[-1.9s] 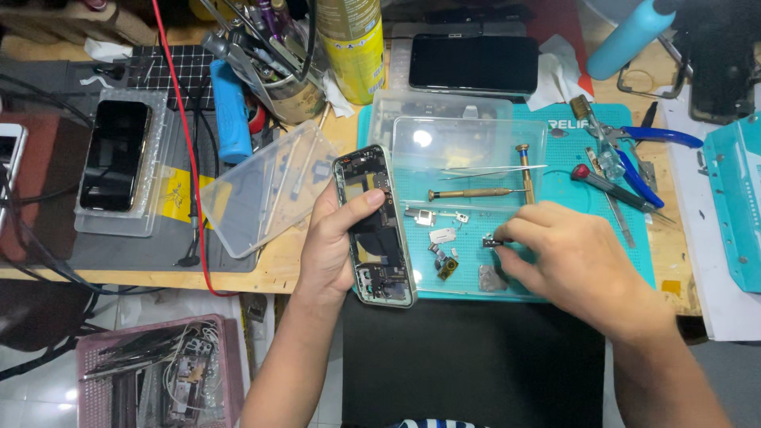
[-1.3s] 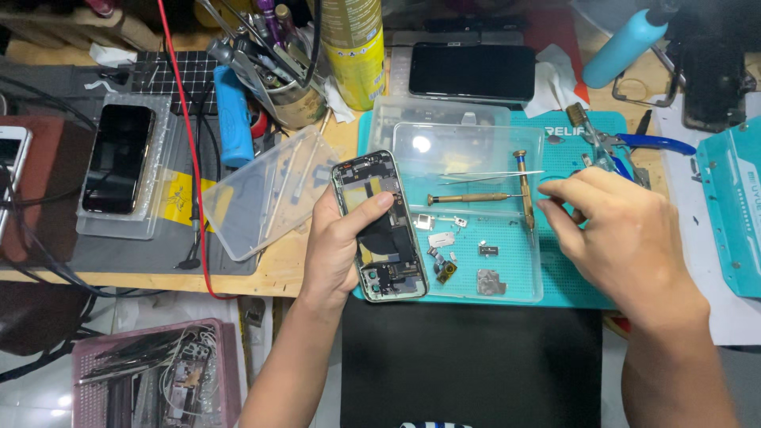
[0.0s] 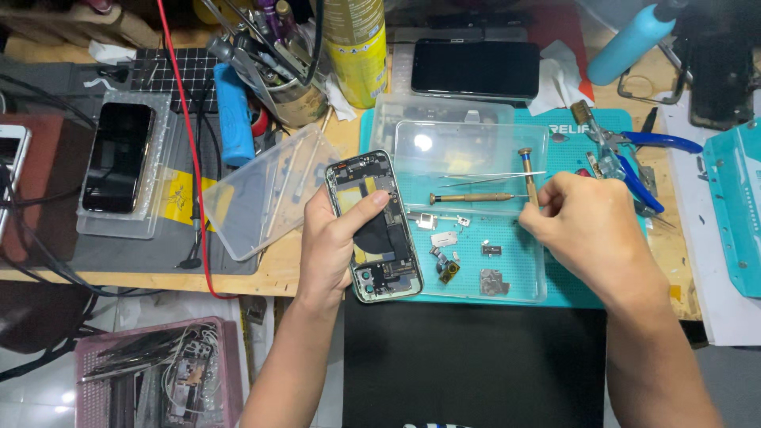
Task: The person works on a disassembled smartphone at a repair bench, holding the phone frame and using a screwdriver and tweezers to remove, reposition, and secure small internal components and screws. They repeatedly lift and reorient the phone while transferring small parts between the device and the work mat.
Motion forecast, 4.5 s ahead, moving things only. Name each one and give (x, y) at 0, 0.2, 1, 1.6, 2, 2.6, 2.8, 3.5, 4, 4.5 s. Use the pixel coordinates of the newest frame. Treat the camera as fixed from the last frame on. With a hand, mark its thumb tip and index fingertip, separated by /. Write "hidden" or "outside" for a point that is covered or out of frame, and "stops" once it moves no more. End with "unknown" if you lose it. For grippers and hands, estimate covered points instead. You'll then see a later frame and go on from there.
opened smartphone frame: (375, 227) (377, 226) (396, 226) (395, 232) (398, 232) (414, 223) (414, 222) (424, 220) stops
brass screwdriver with blue band: (530, 187) (554, 177) (539, 208) (534, 203) (534, 202) (564, 200) (591, 202) (640, 234) (645, 248) (640, 246)
curved metal tweezers: (493, 176) (489, 181) (488, 194) stops
left hand: (381, 195)/(379, 173) (386, 195)/(380, 173) (390, 179)/(389, 144) (389, 184)/(387, 151) (389, 183)/(386, 153) (408, 189)/(391, 152) (408, 187)/(389, 153) (522, 274)/(516, 255) (519, 274)/(511, 260) (515, 272)/(511, 255)
right hand: (529, 208)/(545, 207) (553, 201)/(568, 203) (518, 218)/(519, 202) (513, 215)/(514, 199) (512, 214)/(515, 198) (538, 210)/(542, 196) (568, 208)/(567, 196) (616, 246)/(612, 229) (610, 257)/(616, 234) (604, 250)/(610, 227)

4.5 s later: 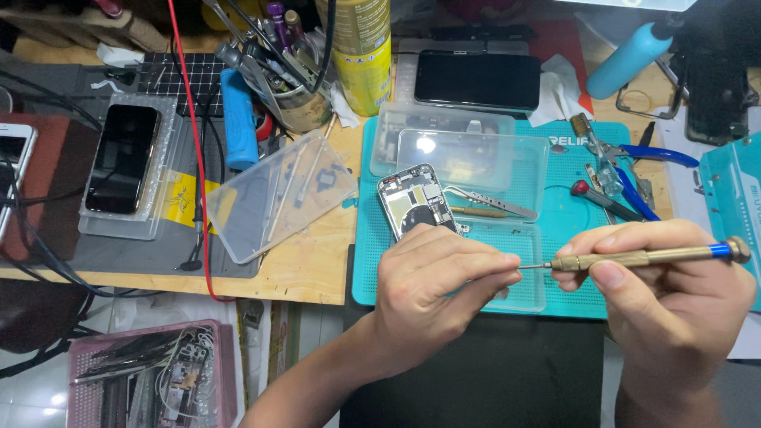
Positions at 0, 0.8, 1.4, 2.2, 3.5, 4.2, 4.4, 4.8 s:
opened smartphone frame: (424, 227) (424, 227) (425, 230) (481, 239) (518, 271) stops
brass screwdriver with blue band: (637, 258) (653, 247) (581, 216) (656, 226) (650, 264) (639, 266) (637, 267) (620, 309)
left hand: (513, 281)/(511, 264) (497, 255)/(503, 244) (400, 205)/(370, 160) (443, 265)/(451, 200) (471, 255)/(493, 240) (453, 242)/(495, 231) (482, 273)/(501, 235) (494, 273)/(508, 238)
right hand: (602, 261)/(608, 238) (620, 246)/(627, 234) (554, 220)/(557, 203) (626, 224)/(636, 208) (617, 258)/(696, 195) (608, 259)/(674, 197) (604, 261)/(605, 238) (561, 314)/(553, 270)

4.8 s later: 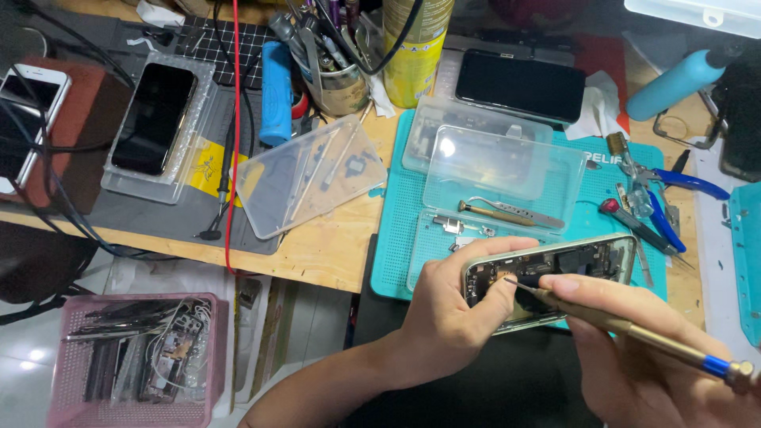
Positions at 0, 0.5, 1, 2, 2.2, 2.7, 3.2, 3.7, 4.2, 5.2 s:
opened smartphone frame: (547, 283) (549, 281) (552, 286) (548, 285) (550, 286) (548, 289) (548, 293) (540, 290) (538, 290) (529, 283)
brass screwdriver with blue band: (636, 333) (637, 339) (647, 333) (653, 326) (652, 322) (651, 322) (651, 321) (656, 318) (654, 320) (661, 320)
left hand: (512, 281)/(529, 248) (526, 294)/(532, 241) (513, 286)/(536, 239) (518, 288)/(538, 240) (516, 285)/(536, 243) (515, 292)/(535, 244) (498, 287)/(528, 243) (489, 279)/(520, 241) (484, 267)/(517, 244) (477, 261)/(506, 235)
right hand: (575, 330)/(571, 286) (597, 337)/(573, 288) (596, 307)/(597, 271) (603, 309)/(612, 280) (597, 305)/(609, 279) (597, 307)/(612, 277) (601, 305)/(613, 272) (609, 311)/(668, 265) (604, 315)/(716, 253) (616, 309)/(687, 263)

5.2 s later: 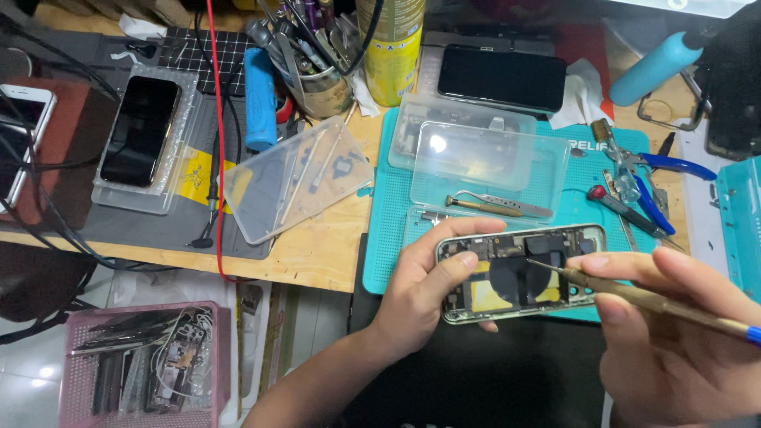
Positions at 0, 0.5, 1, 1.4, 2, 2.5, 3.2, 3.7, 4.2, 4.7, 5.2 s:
opened smartphone frame: (522, 273) (418, 179) (412, 186) (408, 182) (416, 196) (426, 202) (448, 200) (463, 211) (492, 238) stops
brass screwdriver with blue band: (652, 302) (559, 226) (517, 227) (559, 216) (510, 235) hidden hidden hidden hidden hidden hidden
small silver cover plate: hidden (457, 240) (457, 240) (457, 240) (457, 240) (457, 240) (461, 240) (511, 230) (477, 230) (468, 234) (481, 234)
left hand: (469, 254)/(497, 227) (365, 178)/(390, 154) (354, 183)/(383, 162) (365, 183)/(381, 160) (382, 193)/(387, 169) (396, 199)/(399, 172) (398, 183)/(423, 170) (418, 198)/(440, 185) (458, 231)/(478, 209) (459, 240)/(476, 213) (458, 243)/(474, 217)
right hand: (608, 294)/(673, 244) (544, 231)/(528, 233) (507, 234)/(498, 236) (545, 237)/(559, 237) (503, 256)/(507, 234) (473, 271)/(470, 259) (476, 271)/(486, 263) (528, 246)/(521, 228) (488, 244)/(491, 232) (486, 257)/(481, 235) (489, 254)/(497, 243)

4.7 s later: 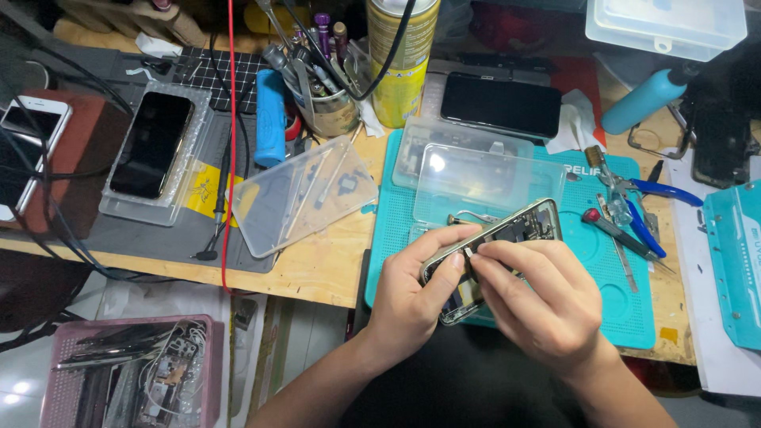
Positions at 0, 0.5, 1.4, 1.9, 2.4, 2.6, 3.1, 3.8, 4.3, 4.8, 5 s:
opened smartphone frame: (490, 260) (489, 262) (496, 216) (491, 211) (489, 209) (490, 211) stops
left hand: (459, 258)/(475, 232) (457, 261)/(473, 236) (463, 250)/(466, 208) (471, 256)/(466, 209) (469, 258)/(466, 206) (469, 259)/(466, 207) (468, 264)/(464, 210) stops
right hand: (485, 276)/(481, 254) (488, 273)/(497, 263) (491, 252)/(485, 243) (485, 252)/(495, 234) (481, 252)/(497, 244) (479, 253)/(497, 245) (476, 254)/(496, 243) (474, 254)/(495, 241) (482, 261)/(494, 235) stops

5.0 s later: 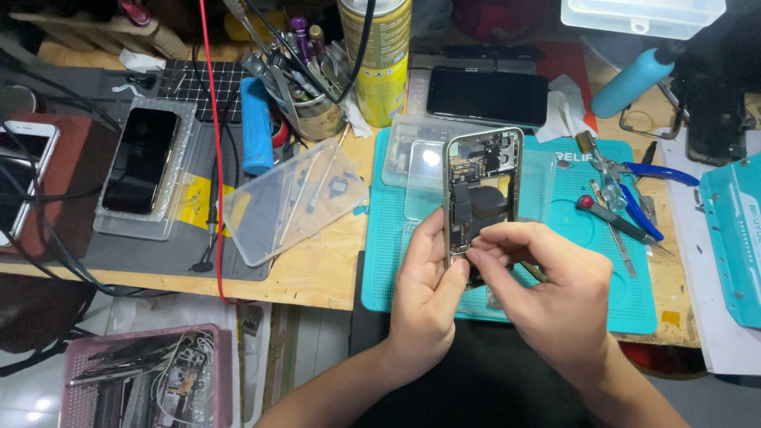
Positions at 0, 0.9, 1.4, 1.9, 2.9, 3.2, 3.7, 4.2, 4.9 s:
opened smartphone frame: (480, 208) (474, 204) (477, 204) (483, 207) (487, 213) (491, 216) (494, 224) (489, 228) (478, 226)
left hand: (465, 263)/(456, 207) (460, 257)/(449, 199) (463, 262)/(450, 205) (465, 266)/(453, 210) (465, 269)/(456, 209) (467, 269)/(463, 209) (469, 274)/(469, 213) (456, 264)/(456, 215) (446, 262)/(446, 212)
right hand: (474, 255)/(486, 231) (500, 245)/(488, 234) (482, 252)/(478, 246) (475, 259)/(475, 248) (469, 255)/(485, 247) (467, 256)/(489, 249) (475, 259)/(486, 254) (478, 262)/(486, 251) (482, 255)/(490, 234)

